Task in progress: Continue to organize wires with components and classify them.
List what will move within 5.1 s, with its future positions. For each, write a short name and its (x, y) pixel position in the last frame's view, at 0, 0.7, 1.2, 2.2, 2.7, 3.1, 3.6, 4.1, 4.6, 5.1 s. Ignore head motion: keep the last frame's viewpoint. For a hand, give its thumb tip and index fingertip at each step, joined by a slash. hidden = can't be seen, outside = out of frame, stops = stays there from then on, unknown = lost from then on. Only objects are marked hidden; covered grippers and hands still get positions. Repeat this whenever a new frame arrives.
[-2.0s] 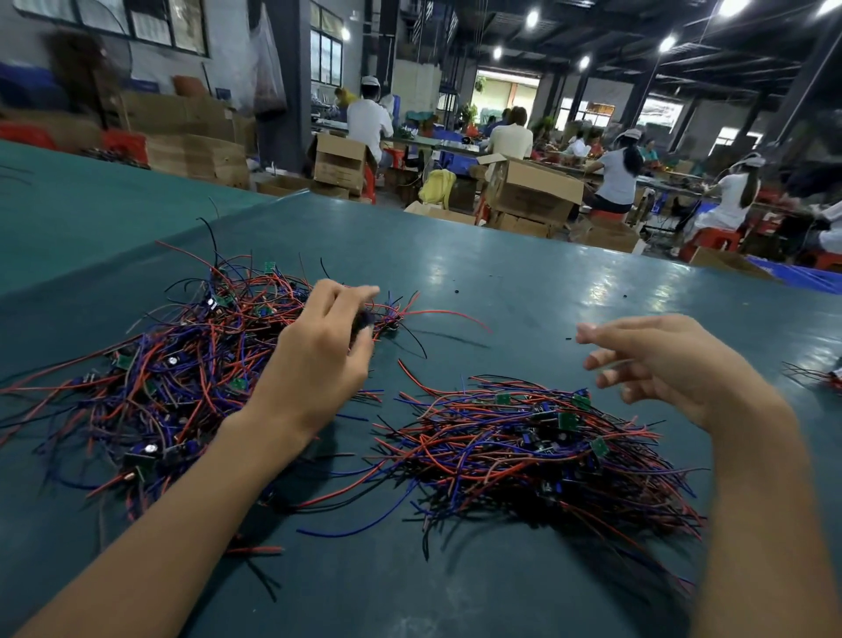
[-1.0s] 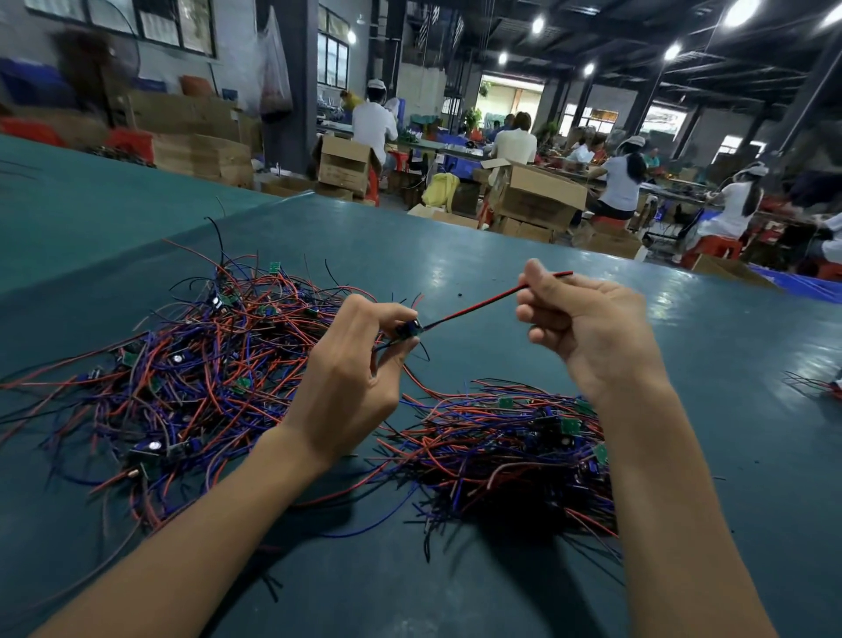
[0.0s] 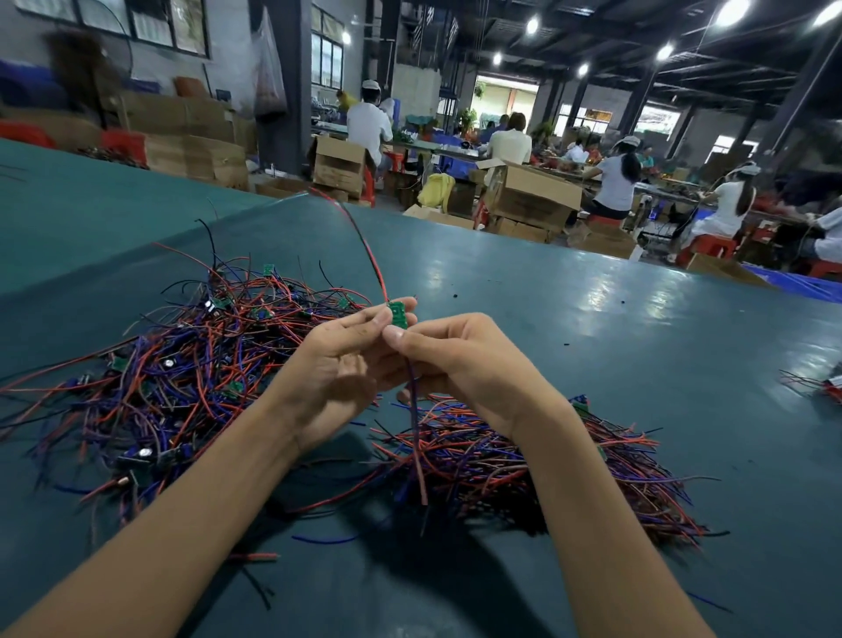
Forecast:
small circuit board with red, black and blue wires: (397, 316) (345, 301) (381, 308) (510, 409) (539, 419) hidden hidden hidden hidden hidden
small circuit board with red, black and blue wires: hidden hidden hidden hidden hidden hidden hidden hidden (324, 280) (434, 306)
left hand: (396, 320)/(420, 309) (354, 303)/(349, 301) (367, 306)/(373, 315) (474, 428)/(478, 418) (392, 350)/(391, 359) (400, 381)/(413, 366) (281, 343)/(269, 291) (273, 330)/(263, 341) (343, 283)/(324, 284) (445, 278)/(428, 256)
right hand: (389, 337)/(376, 357) (418, 428)/(451, 459) (441, 353)/(434, 373) (571, 349)/(573, 371) (637, 406)/(657, 426) (676, 382)/(701, 415) (671, 366)/(696, 392) (636, 353)/(663, 369) (580, 355)/(589, 351) (436, 339)/(429, 341)

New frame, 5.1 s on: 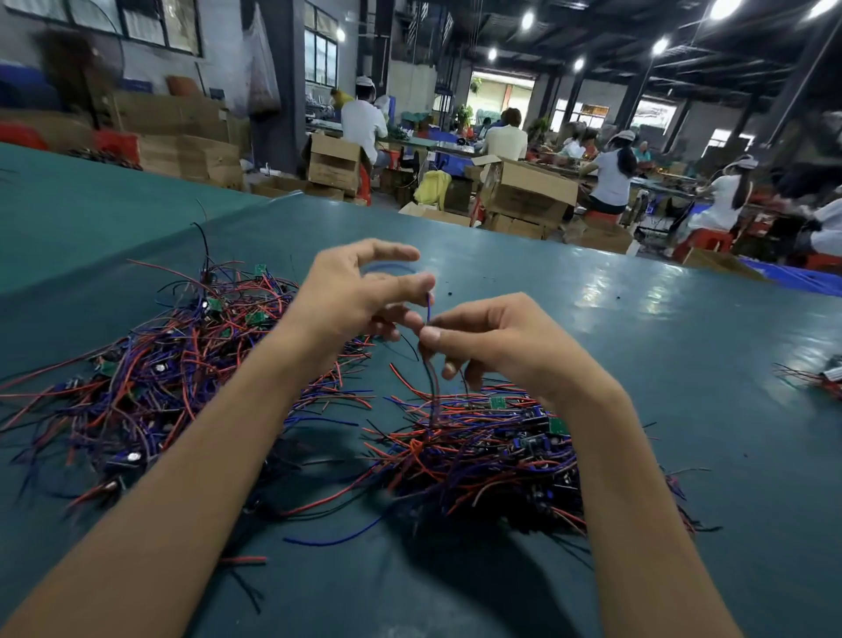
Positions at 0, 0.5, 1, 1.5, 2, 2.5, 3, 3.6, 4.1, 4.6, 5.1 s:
small circuit board with red, black and blue wires: (424, 305) (436, 333) (453, 344) (418, 335) (419, 344) (400, 336) (406, 363) (395, 353) (403, 369) (413, 379) (416, 380)
left hand: (434, 276)/(418, 255) (426, 322)/(447, 331) (429, 368)/(384, 312) (425, 359)/(410, 332) (428, 357)/(419, 330) (412, 351)/(416, 330) (409, 375)/(425, 369) (416, 354)/(409, 357) (418, 368)/(413, 385) (426, 380)/(419, 397) (429, 383)/(424, 401)
right hand: (425, 339)/(418, 340) (436, 325)/(432, 316) (458, 326)/(442, 318) (427, 341)/(398, 320) (434, 340)/(401, 309) (446, 331)/(422, 303) (411, 357)/(396, 350) (435, 314)/(423, 324) (489, 283)/(481, 293) (516, 270)/(496, 278) (542, 262)/(524, 278)

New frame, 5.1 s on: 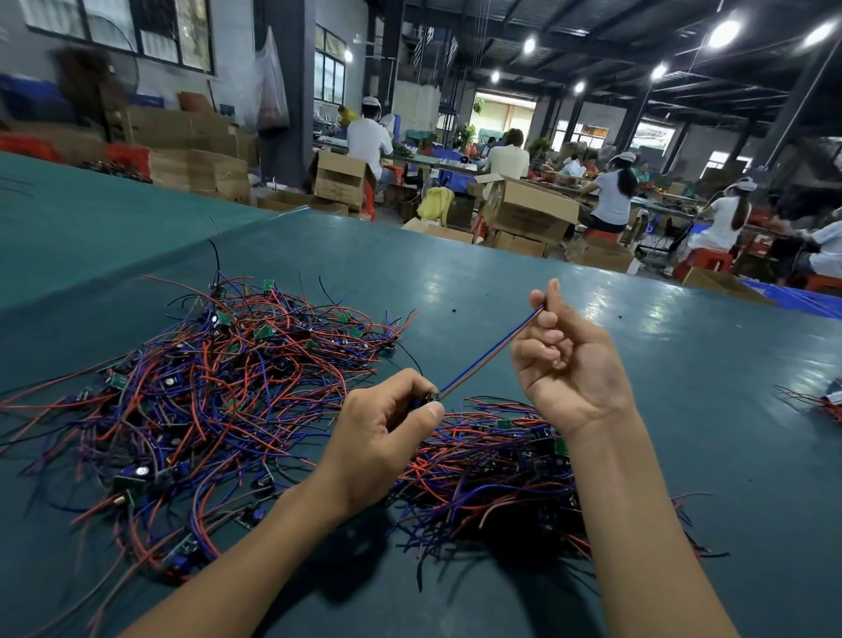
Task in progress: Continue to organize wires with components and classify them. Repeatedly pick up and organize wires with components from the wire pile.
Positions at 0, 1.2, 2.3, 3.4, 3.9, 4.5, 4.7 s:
small circuit board with red, black and blue wires: (428, 400) (386, 351) (525, 379) (498, 388) stops
small circuit board with red, black and blue wires: hidden hidden hidden hidden (287, 466) (391, 357) (393, 352)
left hand: (437, 402)/(431, 420) (389, 332)/(401, 334) (513, 384)/(519, 379) (262, 507)/(292, 485) (267, 461)/(303, 468) (396, 343)/(408, 325) (391, 342)/(400, 330)
right hand: (548, 284)/(531, 300) (405, 360)/(385, 372) (612, 327)/(600, 341) (556, 329)/(549, 347) (556, 326)/(546, 342) (512, 332)/(505, 349) (473, 357)/(466, 368)

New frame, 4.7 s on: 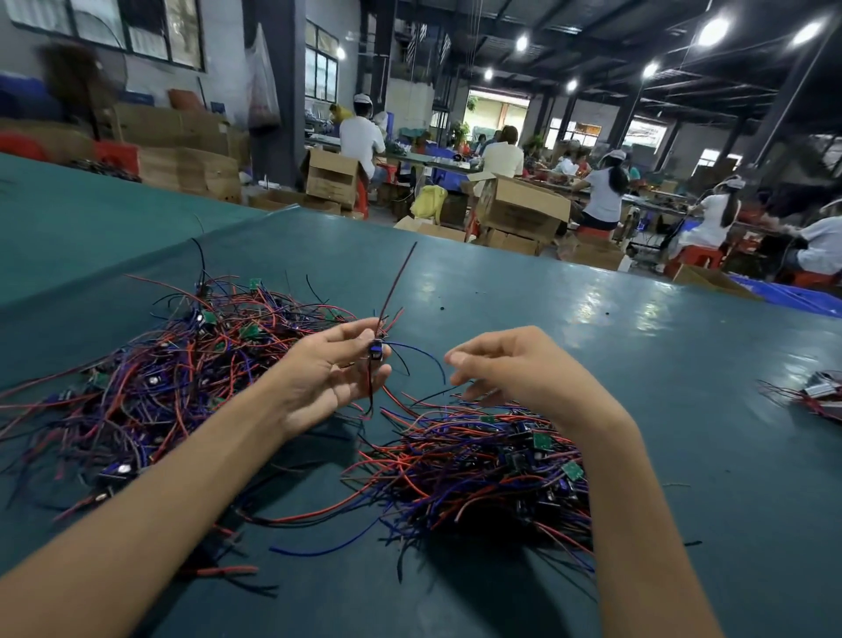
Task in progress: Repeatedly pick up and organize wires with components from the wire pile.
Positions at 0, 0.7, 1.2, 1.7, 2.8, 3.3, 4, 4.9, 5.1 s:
small circuit board with red, black and blue wires: (376, 350) (374, 390) (383, 389) (406, 391) (444, 329) (523, 312) (453, 309) (442, 330) (445, 332)
left hand: (374, 340)/(383, 329) (381, 368)/(385, 361) (393, 395)/(394, 383) (407, 404)/(414, 373) (392, 382)/(399, 384) (351, 361)/(351, 356) (367, 359)/(373, 391) (352, 350)/(343, 384) (358, 353)/(356, 383)
right hand: (454, 355)/(447, 365) (375, 367)/(381, 364) (437, 322)/(431, 332) (501, 297)/(496, 303) (447, 320)/(439, 327) (528, 306)/(519, 308) (484, 294)/(469, 300) (483, 305)/(473, 319) (484, 311)/(476, 323)

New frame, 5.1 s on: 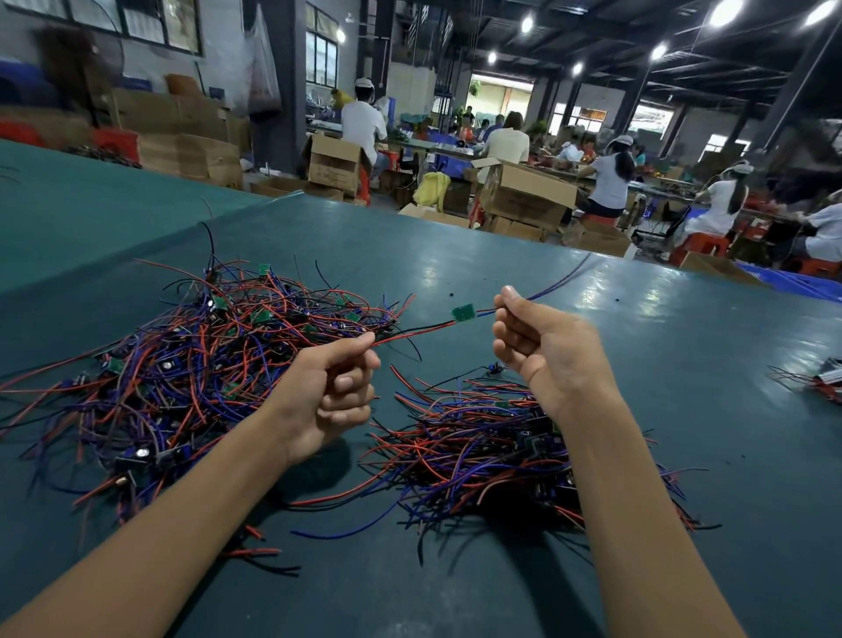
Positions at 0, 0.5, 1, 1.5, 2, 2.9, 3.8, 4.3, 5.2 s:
small circuit board with red, black and blue wires: (463, 313) (527, 352) (521, 389) stops
left hand: (374, 335)/(373, 365) (444, 344)/(445, 354) (382, 334)/(386, 325) (332, 389)/(314, 389) (357, 327)/(347, 334) (324, 423)/(330, 398) (349, 291)/(342, 236) (296, 395)/(272, 379) (367, 256)/(384, 254)
right hand: (502, 292)/(494, 305) (605, 350)/(601, 357) (635, 367)/(661, 367) (529, 342)/(528, 348) (533, 326)/(529, 339) (487, 311)/(482, 329) (480, 307)/(476, 323) (483, 308)/(479, 326) (458, 305)/(445, 320)

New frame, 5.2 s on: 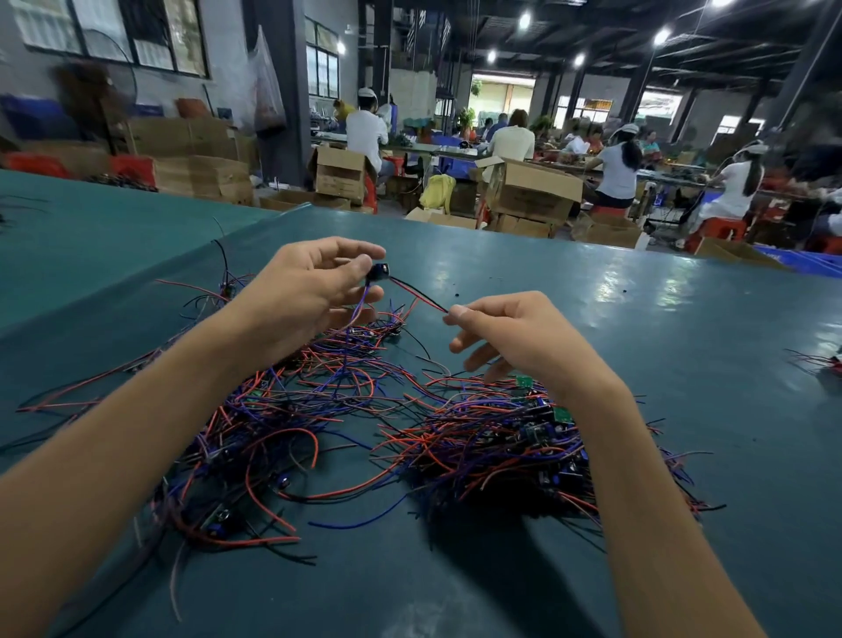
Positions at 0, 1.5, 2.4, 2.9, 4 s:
small circuit board with red, black and blue wires: (378, 272) (369, 342) (309, 316) (355, 331) (419, 337)
left hand: (367, 264)/(384, 261) (362, 339)/(389, 334) (305, 316)/(317, 320) (353, 338)/(375, 338) (387, 356)/(386, 347)
right hand: (455, 305)/(445, 321) (439, 299)/(423, 329) (350, 375)/(362, 411) (369, 335)/(360, 351) (474, 298)/(462, 305)

